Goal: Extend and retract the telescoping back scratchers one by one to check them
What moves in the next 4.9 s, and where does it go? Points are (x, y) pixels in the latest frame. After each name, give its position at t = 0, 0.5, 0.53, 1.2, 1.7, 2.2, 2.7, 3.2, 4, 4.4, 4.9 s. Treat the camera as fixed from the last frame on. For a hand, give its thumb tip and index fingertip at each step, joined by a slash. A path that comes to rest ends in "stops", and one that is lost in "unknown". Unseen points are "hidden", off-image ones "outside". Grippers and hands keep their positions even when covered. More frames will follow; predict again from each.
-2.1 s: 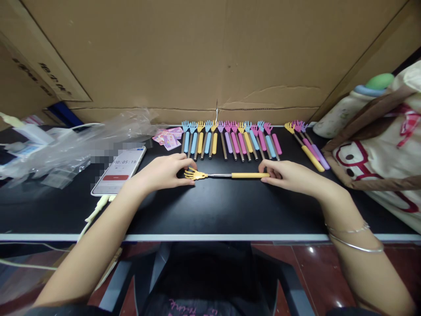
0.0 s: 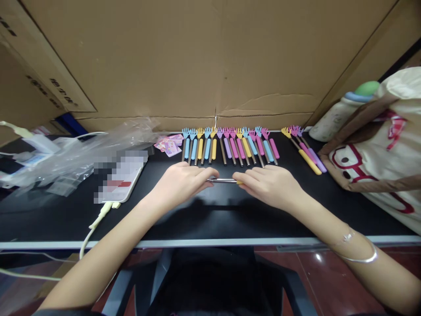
yellow telescoping back scratcher: (230, 181) (234, 175) (234, 175) (231, 162) (231, 157) (232, 168) (235, 178) (233, 175) (225, 164) (221, 166) (216, 160)
left hand: (210, 181)/(211, 177) (184, 177)/(182, 175) (180, 177)/(179, 175) (138, 165)/(135, 164) (140, 160)/(144, 158) (180, 173)/(181, 172) (213, 179)/(210, 178) (214, 174)/(205, 177) (122, 160)/(121, 162) (106, 163)/(101, 169) (101, 161)/(103, 159)
right hand: (239, 181)/(236, 179) (287, 170)/(276, 169) (289, 170)/(279, 169) (324, 162)/(316, 158) (321, 162)/(315, 156) (277, 169)/(270, 165) (236, 177)/(232, 175) (230, 174)/(232, 174) (318, 162)/(323, 165) (327, 165)/(330, 167) (328, 164)/(330, 164)

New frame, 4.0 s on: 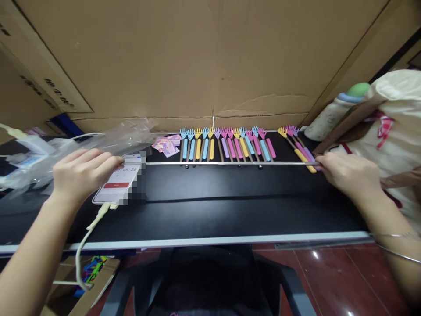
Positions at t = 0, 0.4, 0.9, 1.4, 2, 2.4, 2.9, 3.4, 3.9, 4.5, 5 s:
yellow telescoping back scratcher: (222, 163) (219, 165) (213, 159) (210, 170) (211, 158) (211, 158) (229, 170) (229, 173) (232, 183) (230, 170) (224, 164)
left hand: (119, 160)/(119, 163) (103, 163)/(98, 169) (98, 161)/(100, 160) (85, 159)/(72, 155) (81, 151)/(69, 143) (137, 152)/(126, 145) (174, 173)/(168, 163) (199, 170)/(194, 159) (211, 183)/(208, 179) (179, 170)/(170, 173) (127, 161)/(123, 166)
right hand: (313, 160)/(317, 164) (321, 163)/(323, 165) (321, 162)/(323, 162) (345, 174)/(345, 164) (354, 143)/(356, 152) (310, 147)/(310, 147) (286, 162)/(286, 160) (261, 171)/(258, 173) (237, 185)/(236, 182) (271, 169)/(278, 172) (305, 166)/(311, 168)

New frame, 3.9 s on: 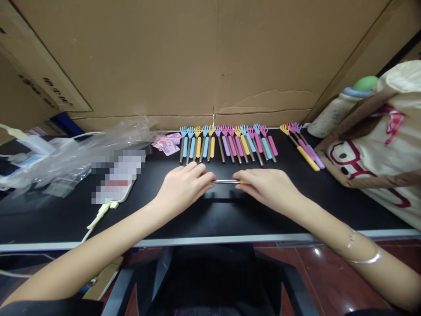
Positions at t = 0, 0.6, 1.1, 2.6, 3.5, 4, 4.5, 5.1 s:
yellow telescoping back scratcher: (233, 182) (231, 169) (224, 163) (229, 166) (231, 165) (225, 164) (220, 163) (217, 163)
left hand: (211, 182)/(208, 179) (178, 169)/(170, 172) (127, 161)/(123, 165) (191, 166)/(184, 170) (182, 165)/(177, 166) (133, 159)/(130, 162) (113, 162)/(110, 164) (111, 163)/(117, 165)
right hand: (238, 184)/(237, 181) (273, 168)/(281, 170) (309, 164)/(314, 166) (258, 168)/(262, 170) (268, 167)/(280, 167) (305, 166)/(314, 168) (320, 165)/(324, 169) (314, 169)/(313, 168)

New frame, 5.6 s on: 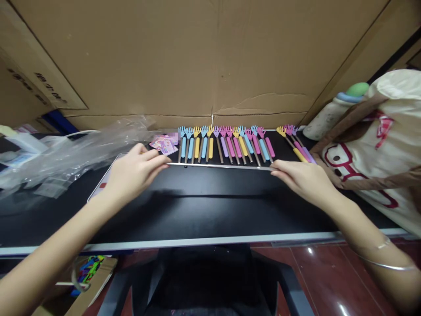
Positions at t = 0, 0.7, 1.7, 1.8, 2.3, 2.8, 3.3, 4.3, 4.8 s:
yellow telescoping back scratcher: (226, 167) (237, 172) (241, 170) (241, 171) (238, 172) (234, 166) (216, 161) (240, 178) (236, 174)
left hand: (165, 164)/(165, 163) (193, 171)/(191, 172) (212, 172)/(203, 169) (211, 173)/(202, 171) (210, 175)/(200, 175) (190, 165)/(178, 167) (100, 158)/(104, 161) (213, 179)/(199, 180) (208, 170)/(196, 168)
right hand: (273, 171)/(274, 172) (248, 174)/(259, 176) (235, 171)/(241, 170) (236, 171)/(245, 171) (226, 173)/(237, 173) (249, 166)/(257, 169) (313, 163)/(324, 165) (228, 178)/(239, 179) (231, 172)/(239, 174)

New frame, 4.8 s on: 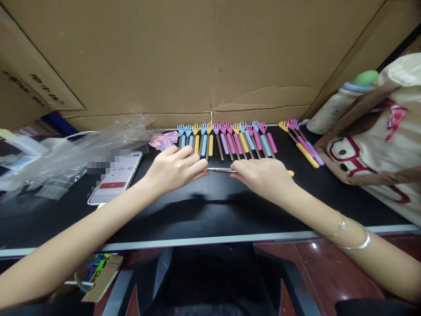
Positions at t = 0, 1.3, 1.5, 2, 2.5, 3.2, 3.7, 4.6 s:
yellow telescoping back scratcher: (237, 171) (209, 164) (209, 160) (219, 171) (229, 174) (229, 171) (223, 172) (216, 163)
left hand: (208, 168)/(195, 166) (89, 166)/(83, 174) (91, 164)/(91, 171) (171, 172)/(159, 174) (208, 173)/(198, 176) (187, 173)/(176, 175) (114, 167)/(106, 172) (101, 167)/(100, 169)
right hand: (231, 169)/(240, 171) (316, 170)/(330, 166) (315, 166)/(326, 165) (266, 171)/(276, 172) (242, 174)/(252, 174) (263, 170)/(275, 173) (315, 169)/(322, 172) (316, 162)/(321, 165)

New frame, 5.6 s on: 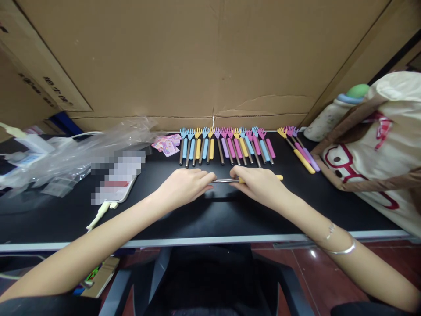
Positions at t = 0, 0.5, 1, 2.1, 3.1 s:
yellow telescoping back scratcher: (234, 180) (224, 183) stops
left hand: (210, 184)/(207, 183) (200, 185)/(200, 183) (193, 199)/(201, 185) (187, 207)/(194, 195) (187, 206)/(194, 196)
right hand: (231, 181)/(235, 180) (241, 183)/(241, 183) (248, 189)/(243, 180) (265, 201)/(255, 189) (266, 201)/(255, 189)

